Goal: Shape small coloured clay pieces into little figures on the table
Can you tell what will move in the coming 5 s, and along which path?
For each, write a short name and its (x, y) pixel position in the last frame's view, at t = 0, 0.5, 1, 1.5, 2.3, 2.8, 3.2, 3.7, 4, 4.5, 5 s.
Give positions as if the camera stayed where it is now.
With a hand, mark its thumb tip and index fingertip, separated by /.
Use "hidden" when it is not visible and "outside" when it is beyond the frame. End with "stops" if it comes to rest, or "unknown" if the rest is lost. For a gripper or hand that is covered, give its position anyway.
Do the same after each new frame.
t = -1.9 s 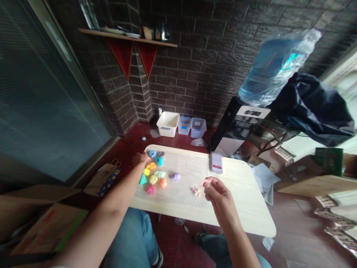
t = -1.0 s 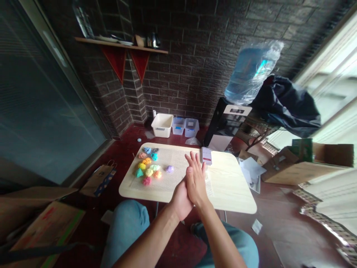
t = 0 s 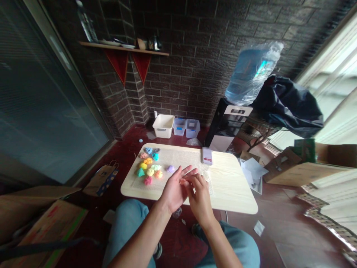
small pink clay piece: hidden (193, 180) (193, 180) (194, 167) (197, 164) (196, 162) (197, 164) (195, 164) (195, 166) (195, 171) (193, 176)
left hand: (184, 167)/(193, 167) (189, 177)/(193, 180) (193, 181)/(195, 180) (196, 168)/(193, 171) (196, 166)/(196, 169) (196, 163)/(194, 165) (198, 167)/(198, 170) (196, 164)/(196, 166) (195, 165)/(197, 168) (194, 172)/(194, 177) (192, 175)/(192, 183)
right hand: (186, 181)/(182, 181) (195, 179)/(190, 178) (196, 180)/(191, 176) (194, 171)/(191, 162) (198, 164)/(197, 167) (197, 166)/(194, 158) (199, 164)/(196, 167) (198, 169)/(194, 160) (197, 169)/(193, 161) (195, 173)/(192, 172) (194, 177)/(190, 177)

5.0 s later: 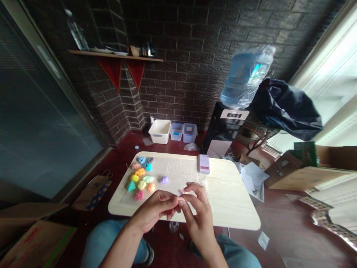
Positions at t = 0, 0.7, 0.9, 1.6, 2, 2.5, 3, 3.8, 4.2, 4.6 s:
small pink clay piece: (180, 199) (172, 209) (172, 212) (174, 206) (172, 210) (171, 212) (175, 213) (177, 210) (175, 205) (174, 203)
left hand: (178, 200)/(180, 208) (175, 217)/(172, 223) (176, 223)/(172, 224) (174, 206)/(176, 212) (172, 211)/(172, 214) (169, 213)/(171, 218) (171, 209)/(178, 213) (179, 215)/(183, 200) (177, 212)/(181, 191) (174, 201)/(179, 205)
right hand: (182, 200)/(176, 201) (175, 213)/(169, 203) (173, 219)/(170, 216) (175, 211)/(170, 205) (172, 218)/(169, 204) (171, 219)/(168, 212) (175, 213)/(173, 216) (179, 210)/(173, 216) (179, 208)/(173, 201) (180, 210)/(176, 193)

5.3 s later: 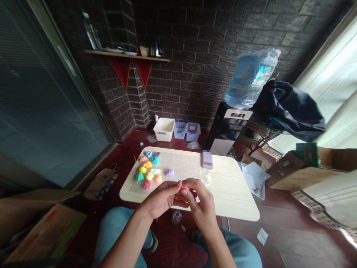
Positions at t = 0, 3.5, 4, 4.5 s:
left hand: (182, 183)/(187, 192) (170, 166)/(183, 157) (170, 165)/(182, 153) (164, 164)/(178, 151)
right hand: (184, 190)/(182, 189) (168, 174)/(168, 155) (165, 180)/(166, 158) (158, 183)/(159, 161)

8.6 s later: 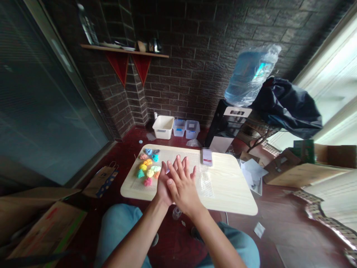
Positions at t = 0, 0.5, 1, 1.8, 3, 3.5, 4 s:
left hand: (167, 168)/(182, 157) (161, 171)/(172, 155) unknown
right hand: (169, 178)/(168, 161) (165, 179)/(164, 160) (168, 174)/(168, 155) (169, 174)/(170, 156) (165, 179)/(165, 160) (164, 175)/(165, 156) (168, 171)/(169, 153)

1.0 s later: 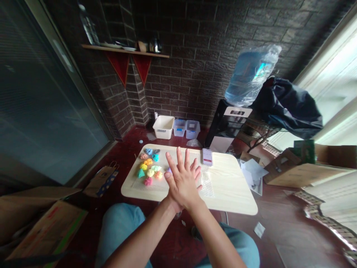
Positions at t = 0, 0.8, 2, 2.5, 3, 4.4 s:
right hand: (169, 173)/(169, 155) (170, 174)/(171, 155) (165, 179)/(166, 159) (165, 174)/(166, 156) (169, 171)/(170, 153) (198, 171)/(199, 163)

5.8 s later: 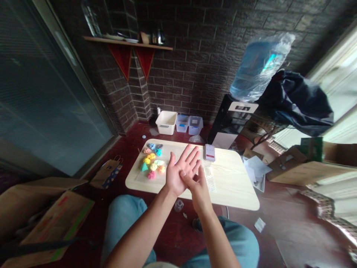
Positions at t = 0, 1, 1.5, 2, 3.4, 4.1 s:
small pink clay piece: (184, 173) (195, 168) (196, 168) (196, 168) (182, 163) (189, 162)
tiny yellow clay piece: hidden hidden hidden hidden (193, 176) (195, 158)
left hand: (173, 151)/(191, 144) (192, 165)/(196, 167) (193, 167)/(198, 166) (192, 168)/(196, 166) (181, 160)/(183, 160) (185, 160)/(188, 161)
right hand: (183, 171)/(194, 158) (198, 172)/(198, 168) (199, 170)/(199, 168) (196, 170)/(197, 163) (192, 177)/(193, 175) (196, 161)/(196, 157)

